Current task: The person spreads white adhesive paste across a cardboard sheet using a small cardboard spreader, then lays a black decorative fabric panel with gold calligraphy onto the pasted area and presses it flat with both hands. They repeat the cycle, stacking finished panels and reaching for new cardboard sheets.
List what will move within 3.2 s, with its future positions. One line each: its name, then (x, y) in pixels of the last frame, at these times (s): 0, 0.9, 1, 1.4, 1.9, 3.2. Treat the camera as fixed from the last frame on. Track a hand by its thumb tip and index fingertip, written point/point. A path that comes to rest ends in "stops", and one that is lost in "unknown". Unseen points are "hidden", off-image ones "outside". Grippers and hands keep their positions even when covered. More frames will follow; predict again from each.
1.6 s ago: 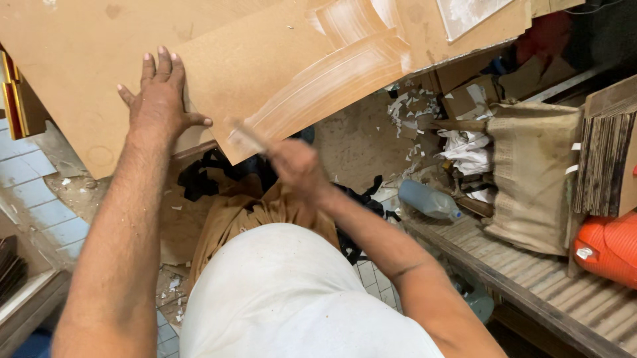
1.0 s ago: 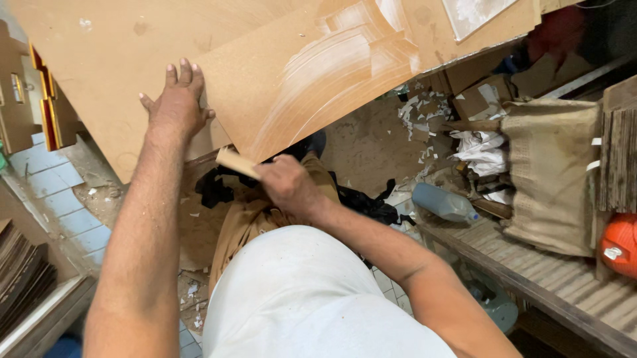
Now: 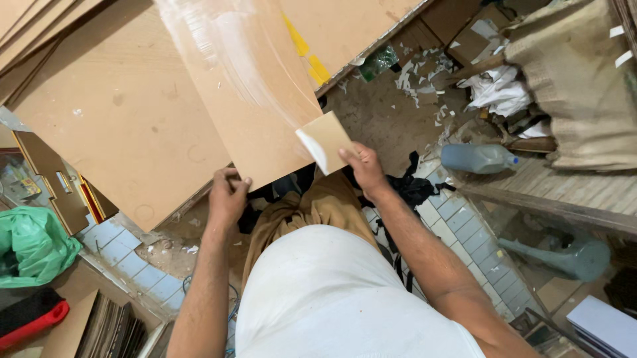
small cardboard spreader: (326, 142) (324, 114) (314, 114) (290, 93) (340, 116) (349, 28)
rectangular cardboard sheet: (249, 80) (236, 72) (236, 72) (236, 72) (243, 70) (257, 63)
left hand: (248, 178)/(234, 172) (248, 148)/(223, 115) (248, 147)/(223, 115) (238, 139)/(223, 112) (257, 150)/(250, 123) (243, 163)/(204, 149)
right hand: (340, 150)/(333, 144) (336, 136)/(333, 129) (321, 136)/(320, 136) (298, 115)/(298, 119) (351, 126)/(347, 120) (363, 53)/(356, 45)

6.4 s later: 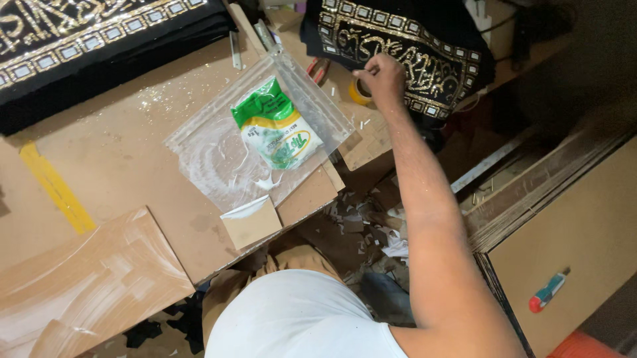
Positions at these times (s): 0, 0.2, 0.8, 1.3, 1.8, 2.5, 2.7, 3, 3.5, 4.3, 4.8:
black fabric panel with gold calligraphy: (398, 58) (392, 51) (388, 121) (256, 354) outside outside outside outside (67, 314) stops
right hand: (355, 67)/(369, 67) (388, 47)/(395, 51) (385, 206)/(397, 216) outside outside outside (179, 347)/(172, 339) (158, 276)/(161, 271) (146, 216)/(153, 212) (142, 213)/(148, 205) (149, 214)/(153, 209)

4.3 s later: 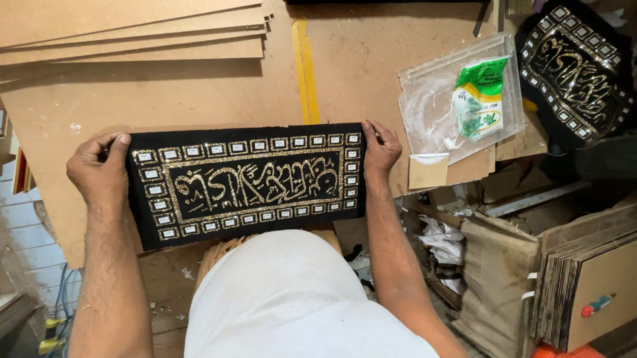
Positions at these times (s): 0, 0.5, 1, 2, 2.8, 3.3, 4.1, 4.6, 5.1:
black fabric panel with gold calligraphy: (255, 184) (254, 185) (252, 188) (236, 168) (240, 166) (258, 168) (241, 169) stops
left hand: (125, 138)/(120, 135) (115, 137)/(116, 138) (115, 140)/(114, 145) (99, 171)/(90, 165) (72, 162)/(79, 158) (76, 151)/(105, 144) (95, 164)/(73, 160) (190, 174)/(138, 146) (230, 171)/(183, 137)
right hand: (365, 125)/(370, 120) (360, 128)/(365, 125) (359, 129)/(364, 126) (372, 141)/(368, 144) (377, 134)/(361, 133) (398, 127)/(376, 122) (379, 133)/(377, 133) (311, 169)/(340, 137) (281, 172)/(309, 133)

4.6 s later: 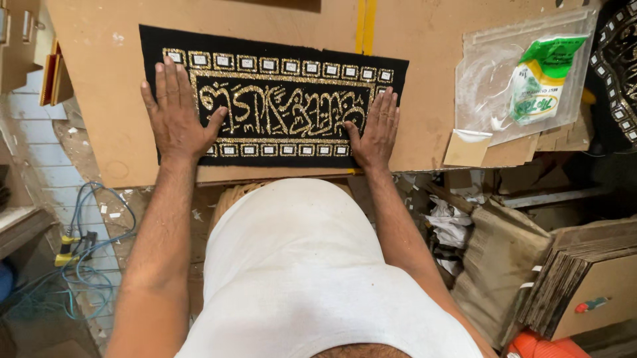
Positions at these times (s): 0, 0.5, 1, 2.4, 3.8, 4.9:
black fabric panel with gold calligraphy: (279, 107) (279, 107) (279, 107) (441, 55) outside outside
left hand: (225, 107)/(176, 67) (266, 110)/(223, 65) (229, 99)/(183, 54) (290, 124)/(285, 93) (244, 120)/(238, 117) outside
right hand: (346, 122)/(383, 92) (316, 120)/(353, 82) (350, 100)/(397, 64) (518, 111)/(478, 88) outside (475, 157)/(471, 153)

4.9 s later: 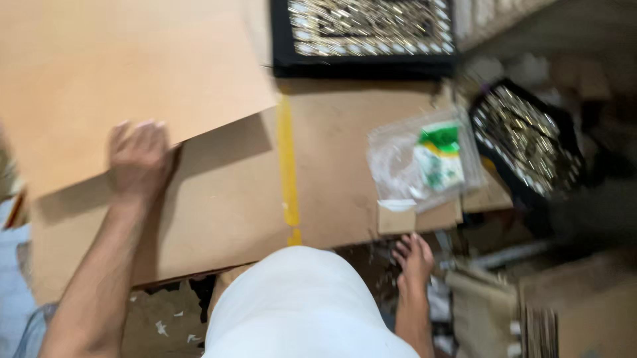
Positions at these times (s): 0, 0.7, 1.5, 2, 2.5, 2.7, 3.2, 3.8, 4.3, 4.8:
small cardboard spreader: (396, 217) (404, 237) (415, 197) (407, 223) (303, 262) (262, 267) (248, 269) (241, 295) (296, 301) (211, 335)
rectangular cardboard sheet: (129, 89) (261, 219) (251, 217) (251, 217) (278, 223) (276, 224) (268, 233) (261, 235) (222, 217) (222, 211)
left hand: (159, 140)/(157, 133) (288, 268)/(279, 242) (272, 269)/(275, 238) (275, 267)/(282, 242) (193, 242)/(193, 218) (192, 243)/(196, 220) (193, 244)/(197, 218) (191, 259)/(182, 237) (206, 267)/(193, 263) (197, 254)/(203, 219)
right hand: (415, 239)/(413, 235) (400, 239)/(400, 236) (420, 203)/(419, 200) (408, 225)/(401, 219) (308, 273)/(309, 264) (273, 285)/(267, 273) (256, 288)/(255, 278) (254, 306)/(253, 294) (299, 313)/(300, 303) (234, 337)/(228, 323)

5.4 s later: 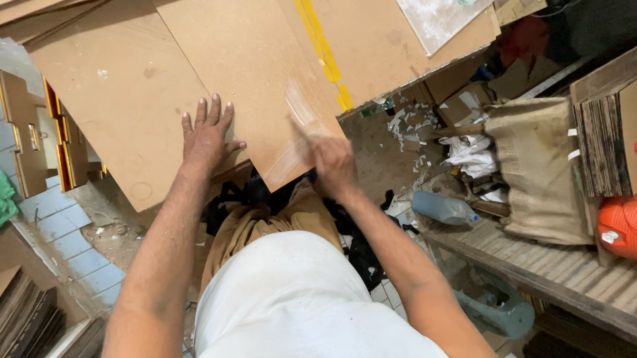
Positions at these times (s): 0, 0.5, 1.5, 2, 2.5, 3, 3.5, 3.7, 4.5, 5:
small cardboard spreader: (302, 135) (344, 144) (349, 118) (363, 105) (247, 183) (352, 63) (247, 135) (223, 212) (365, 148) (297, 205)
rectangular cardboard sheet: (254, 80) (256, 76) (291, 102) (287, 104) (287, 104) (287, 104) (291, 99) (293, 97) (289, 87) (290, 98)
left hand: (247, 146)/(232, 100) (263, 154)/(250, 120) (212, 153)/(191, 109) (215, 153)/(191, 109) (220, 152)/(194, 105) (220, 150)/(195, 105) (215, 148)/(191, 103) (211, 147)/(189, 103) (271, 158)/(258, 167) (262, 147)/(253, 109)
right hand: (312, 152)/(308, 151) (350, 154)/(344, 153) (367, 136)/(354, 125) (359, 123)/(359, 128) (262, 192)/(258, 184) (344, 63)/(345, 72) (263, 158)/(254, 147) (252, 208)/(240, 197) (367, 163)/(365, 158) (318, 211)/(310, 199)

